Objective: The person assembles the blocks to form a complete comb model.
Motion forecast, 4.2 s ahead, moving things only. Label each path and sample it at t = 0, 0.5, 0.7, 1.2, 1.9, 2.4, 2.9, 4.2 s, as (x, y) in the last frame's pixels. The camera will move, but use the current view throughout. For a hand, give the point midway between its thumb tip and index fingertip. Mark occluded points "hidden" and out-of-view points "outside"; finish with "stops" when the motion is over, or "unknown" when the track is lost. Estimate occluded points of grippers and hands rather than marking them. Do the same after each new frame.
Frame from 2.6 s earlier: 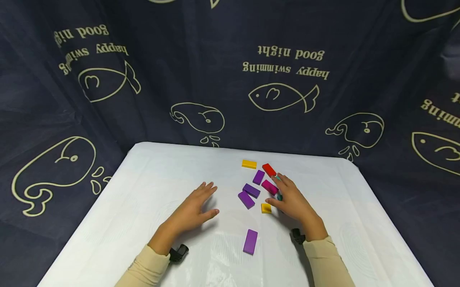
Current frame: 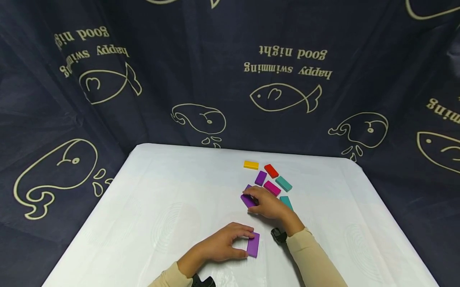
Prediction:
purple rectangular block: (253, 245) (253, 246) (253, 246) (253, 246) (253, 246) (252, 246) (250, 241) (230, 180)
left hand: (252, 248) (254, 250) (253, 250) (254, 250) (254, 250) (254, 249) (252, 243) (230, 181)

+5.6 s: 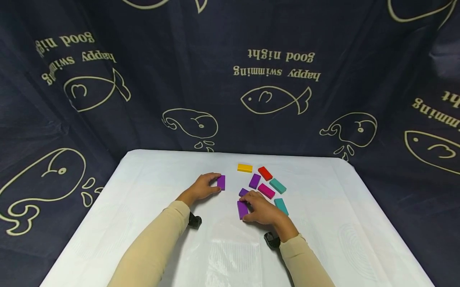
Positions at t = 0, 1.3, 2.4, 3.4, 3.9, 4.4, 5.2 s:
purple rectangular block: (243, 210) (229, 204) (221, 200) (220, 196) stops
right hand: (241, 212) (228, 205) (220, 200) (220, 196) (220, 197) (220, 197) (228, 195)

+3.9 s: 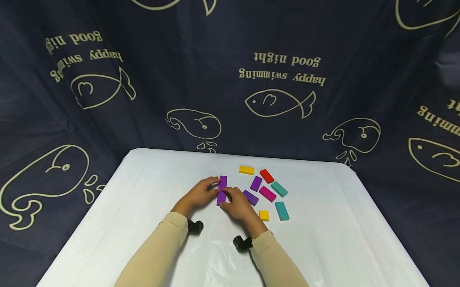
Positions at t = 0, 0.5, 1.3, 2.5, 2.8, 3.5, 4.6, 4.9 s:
dark purple rectangular block: (251, 198) (251, 198) hidden (247, 201) (246, 202) (245, 205) (230, 208) (223, 212)
right hand: (222, 198) (222, 198) (230, 197) (249, 200) (247, 202) (246, 206) (230, 208) (224, 212)

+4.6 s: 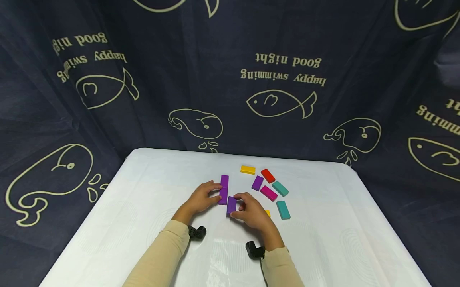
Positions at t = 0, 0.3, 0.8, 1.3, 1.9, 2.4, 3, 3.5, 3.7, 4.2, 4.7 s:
dark purple rectangular block: (231, 206) (225, 210) (221, 213) stops
left hand: (222, 193) (221, 193) (221, 193) (221, 193) (221, 194) (220, 199) (220, 199) (220, 210) stops
right hand: (232, 207) (226, 210) (222, 215) (222, 213) (223, 212) (223, 211) (223, 213) (223, 212) (225, 211) (245, 206) (263, 212)

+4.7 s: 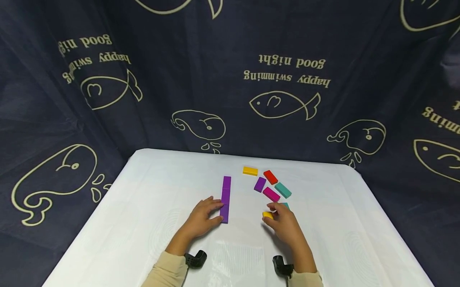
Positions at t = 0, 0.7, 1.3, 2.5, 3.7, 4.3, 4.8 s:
small yellow square block: (267, 216) (268, 217) (265, 216) (250, 218) (230, 231) (225, 228) (224, 227)
right hand: (266, 214) (269, 218) (265, 218) (252, 220) (231, 232) (226, 231) (226, 230)

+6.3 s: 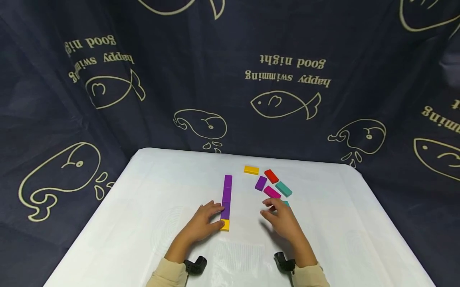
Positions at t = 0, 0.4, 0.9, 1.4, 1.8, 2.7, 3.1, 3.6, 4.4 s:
teal rectangular block: (287, 205) (287, 205) (285, 210) (286, 211) (286, 212) (262, 215) (245, 219) (231, 230) (225, 244)
right hand: (264, 209) (284, 205) (284, 209) (289, 213) (288, 213) (264, 217) (246, 220) (231, 231) (225, 246)

